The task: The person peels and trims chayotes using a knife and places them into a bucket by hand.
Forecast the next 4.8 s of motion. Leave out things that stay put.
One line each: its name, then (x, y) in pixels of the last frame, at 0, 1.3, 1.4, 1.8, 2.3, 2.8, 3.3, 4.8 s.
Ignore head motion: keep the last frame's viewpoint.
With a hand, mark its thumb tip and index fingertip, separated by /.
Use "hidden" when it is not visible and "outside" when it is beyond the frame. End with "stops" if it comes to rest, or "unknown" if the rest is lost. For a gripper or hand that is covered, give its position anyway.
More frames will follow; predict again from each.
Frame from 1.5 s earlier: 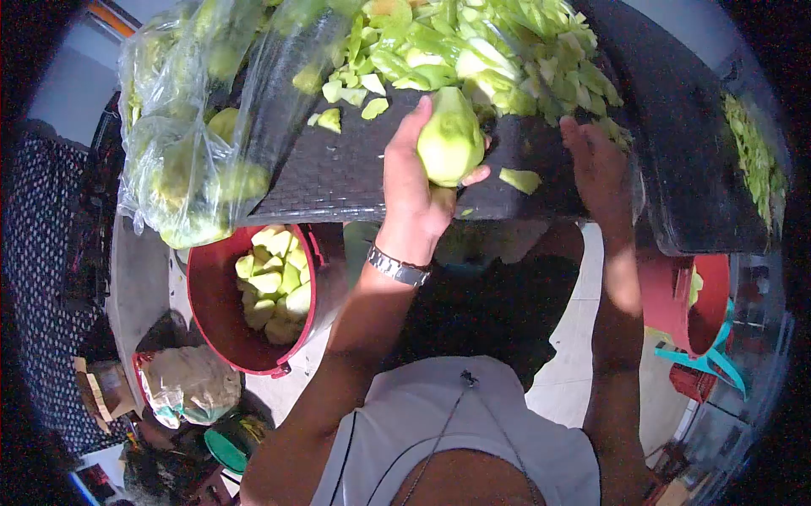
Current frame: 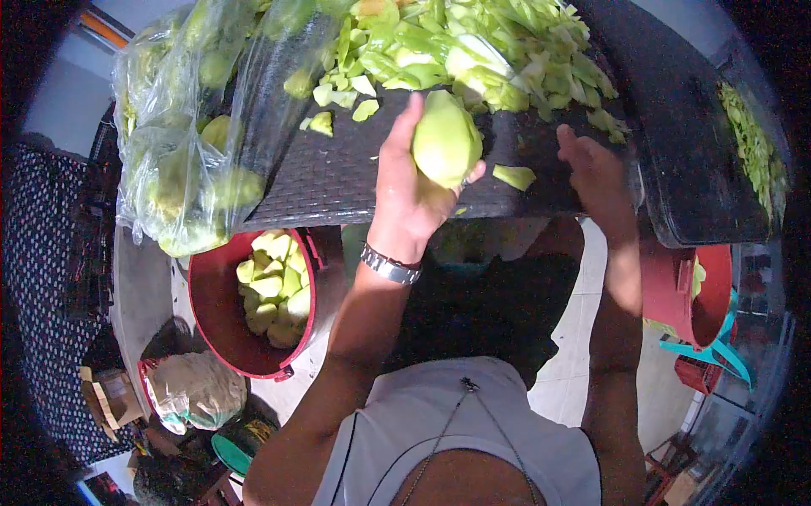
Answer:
pale green chayote: (446, 142) (466, 150) (464, 148) (473, 135) (474, 150) (469, 156) (471, 145) (472, 135)
large knife with orange handle: (522, 78) (497, 71) (507, 69) (433, 173) (439, 141) (454, 148) (432, 197) (431, 169)
left hand: (416, 102)/(454, 109) (433, 113)/(476, 116) (424, 105)/(469, 110) (442, 106)/(479, 116) (432, 118)/(477, 123) (424, 106)/(459, 112) (444, 102)/(480, 120) (438, 115)/(468, 118)
right hand: (556, 148)/(564, 152) (537, 116)/(554, 137) (550, 115)/(565, 144) (486, 216)/(522, 181) (509, 174)/(528, 164) (506, 195)/(533, 170) (487, 222)/(523, 182) (487, 213)/(522, 170)

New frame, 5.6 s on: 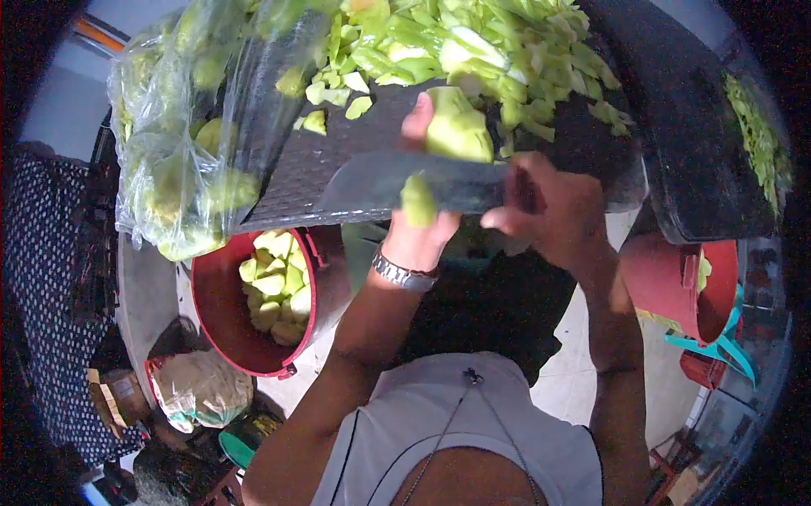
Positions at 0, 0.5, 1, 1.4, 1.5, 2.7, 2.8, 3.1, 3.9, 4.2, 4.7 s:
pale green chayote: (456, 132) (459, 159) (466, 165) (457, 150) (457, 152) (451, 149) (452, 156) (462, 134) (463, 167) (461, 154) (477, 142)
large knife with orange handle: (424, 185) (478, 101) (446, 158) (515, 77) (501, 93) (515, 88) (474, 129) (423, 186) (478, 112) (455, 119) (441, 167)
left hand: (414, 96)/(458, 99) (421, 105)/(463, 111) (421, 125)/(461, 120) (414, 110)/(461, 108) (423, 108)/(465, 110) (415, 108)/(456, 107) (406, 109)/(444, 104) (426, 103)/(471, 104) (425, 118)/(474, 118) (411, 113)/(458, 106) (425, 116)/(470, 116)
right hand: (486, 217)/(519, 175) (522, 154)/(547, 139) (509, 177)/(532, 156) (556, 131)/(563, 144) (532, 155)/(552, 154) (533, 159)/(559, 140) (513, 187)/(541, 162) (482, 222)/(520, 175) (535, 165)/(559, 143) (511, 177)/(542, 172) (505, 189)/(540, 163)

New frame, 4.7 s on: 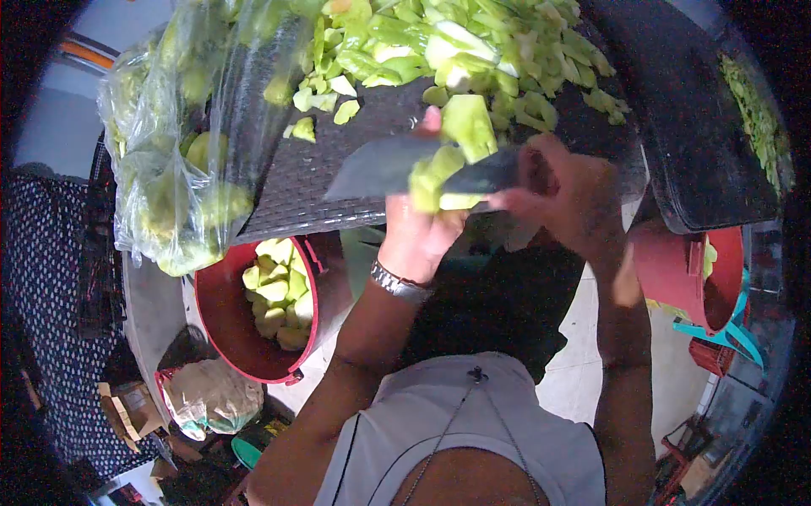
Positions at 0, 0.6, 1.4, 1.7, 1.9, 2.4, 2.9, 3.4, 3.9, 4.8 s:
pale green chayote: (466, 142) (444, 128) (422, 157) (420, 162) (421, 156) (318, 172) (328, 215) (391, 161) (405, 148) (431, 163)
large knife with orange handle: (431, 170) (411, 163) (448, 145) (443, 151) (488, 89) (435, 133) outside (449, 15) (462, 13) (383, 200)
pile of green chayote peels: (456, 44) (456, 44) (456, 44) (456, 44) (456, 44) (444, 39) (420, 22) (424, 32) stops
left hand: (410, 118)/(458, 114) (382, 125)/(426, 110) (457, 181)/(438, 127) (461, 187)/(442, 150) (460, 181)/(434, 143) (268, 156)/(320, 126) (286, 191)/(337, 165) (344, 131)/(380, 113) (369, 117)/(409, 101) (395, 126)/(426, 118)
right hand: (498, 189)/(534, 159) (480, 188)/(512, 160) (514, 162)/(527, 150) (512, 175)/(527, 160) (538, 111)/(553, 114) (467, 183)/(512, 126) outside (475, 52)/(488, 41) (488, 85)/(497, 59) (448, 246)/(471, 138)

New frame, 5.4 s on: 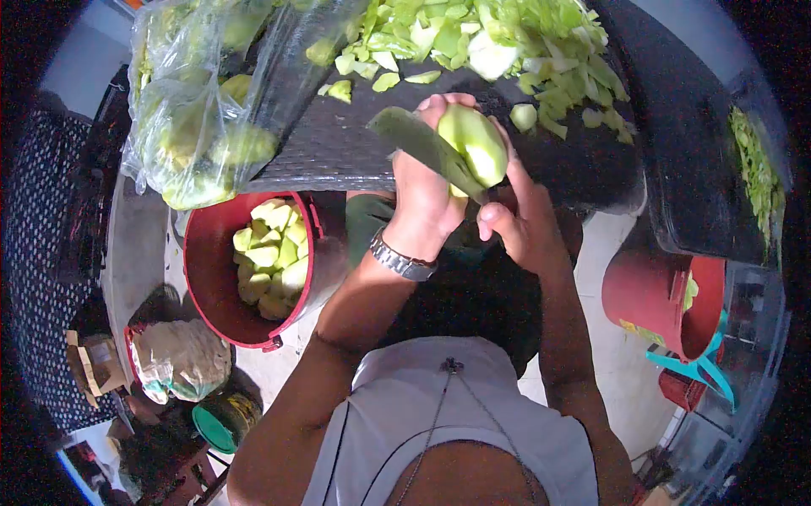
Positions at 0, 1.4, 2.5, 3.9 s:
pale green chayote: (473, 147) (465, 121) (453, 112) (461, 111)
large knife with orange handle: (433, 152) (489, 104) (481, 103) (408, 140)
left hand: (429, 100)/(460, 101) (566, 47)/outside (460, 118)/(456, 63) (440, 85)/(474, 89)
right hand: (474, 210)/(495, 132) (513, 126)/(524, 112) (505, 129)/(509, 145) (445, 192)/(507, 101)

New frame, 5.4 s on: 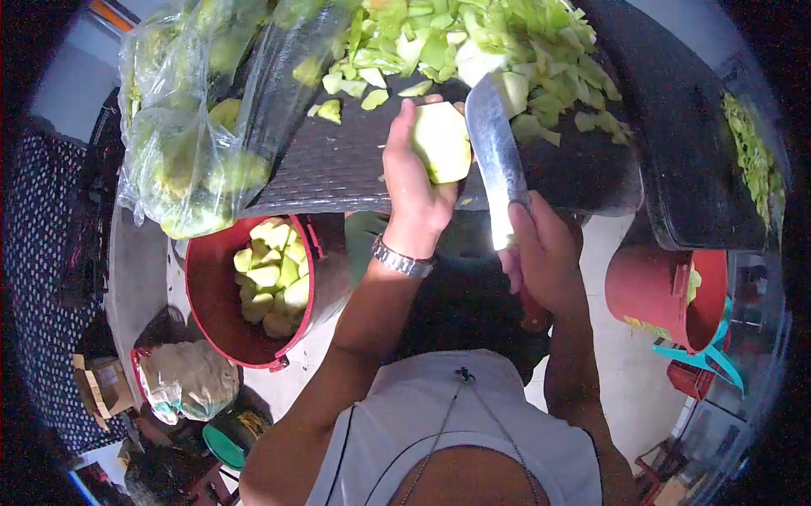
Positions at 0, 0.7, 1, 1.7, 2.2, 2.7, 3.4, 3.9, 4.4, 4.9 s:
pale green chayote: (441, 142) (464, 162) (484, 177) (470, 143) (469, 155) (457, 151) (474, 171) (456, 156) (468, 164) (471, 171)
large knife with orange handle: (497, 154) (499, 164) (498, 155) (449, 163) (438, 167) (425, 182) (443, 167) (413, 186) (427, 172) (435, 157)
left hand: (403, 102)/(441, 99) (431, 118)/(469, 119) (456, 137)/(500, 149) (415, 108)/(476, 111) (429, 119)/(477, 123) (418, 114)/(467, 112) (427, 137)/(476, 137) (419, 116)/(469, 119) (430, 127)/(477, 132) (425, 147)/(472, 138)
right hand: (511, 207)/(507, 221) (507, 217)/(503, 221) (507, 205)/(495, 212) (483, 219)/(503, 195) (483, 220)/(499, 212) (475, 229)/(493, 224) (479, 216)/(492, 197) (467, 235)/(488, 227) (471, 222)/(491, 199) (466, 208)/(485, 181)

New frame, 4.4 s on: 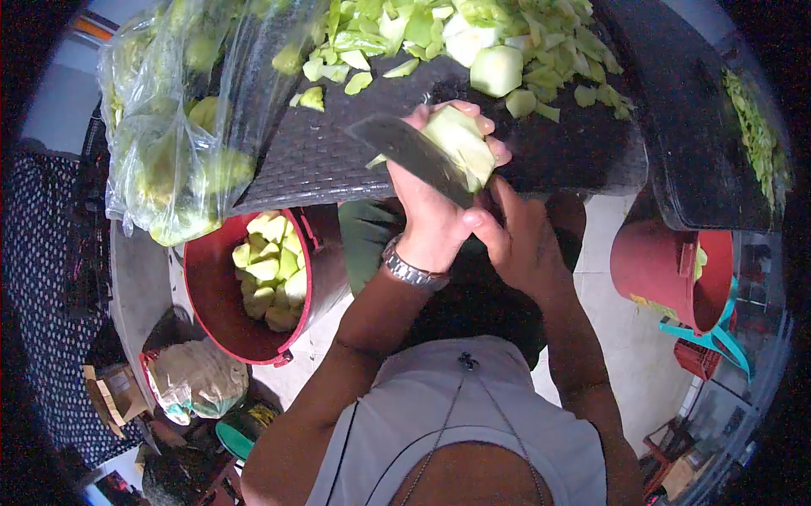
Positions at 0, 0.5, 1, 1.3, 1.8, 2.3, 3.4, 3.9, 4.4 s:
pale green chayote: (459, 147) (462, 154) (438, 106) (369, 77) (380, 75) (379, 87) (419, 112) (429, 110) (399, 98)
large knife with orange handle: (416, 157) (424, 140) (417, 79) (428, 31) (341, 31) (417, 10) (458, 83) (453, 106) (468, 71)
left hand: (415, 109)/(467, 111) (411, 130)/(462, 118) (393, 80)/(429, 89) (314, 56)/(360, 43) (339, 48)/(374, 46) (338, 60)/(362, 54) (376, 68)/(415, 68) (393, 66)/(453, 73) (343, 67)/(411, 57)
right hand: (465, 210)/(487, 182) (459, 194)/(480, 163) (457, 129)/(449, 137) (457, 48)/(422, 107) (379, 104)/(416, 90) (404, 63)/(419, 67) (474, 145)/(473, 145) (474, 154)/(462, 165) (491, 162)/(486, 158)

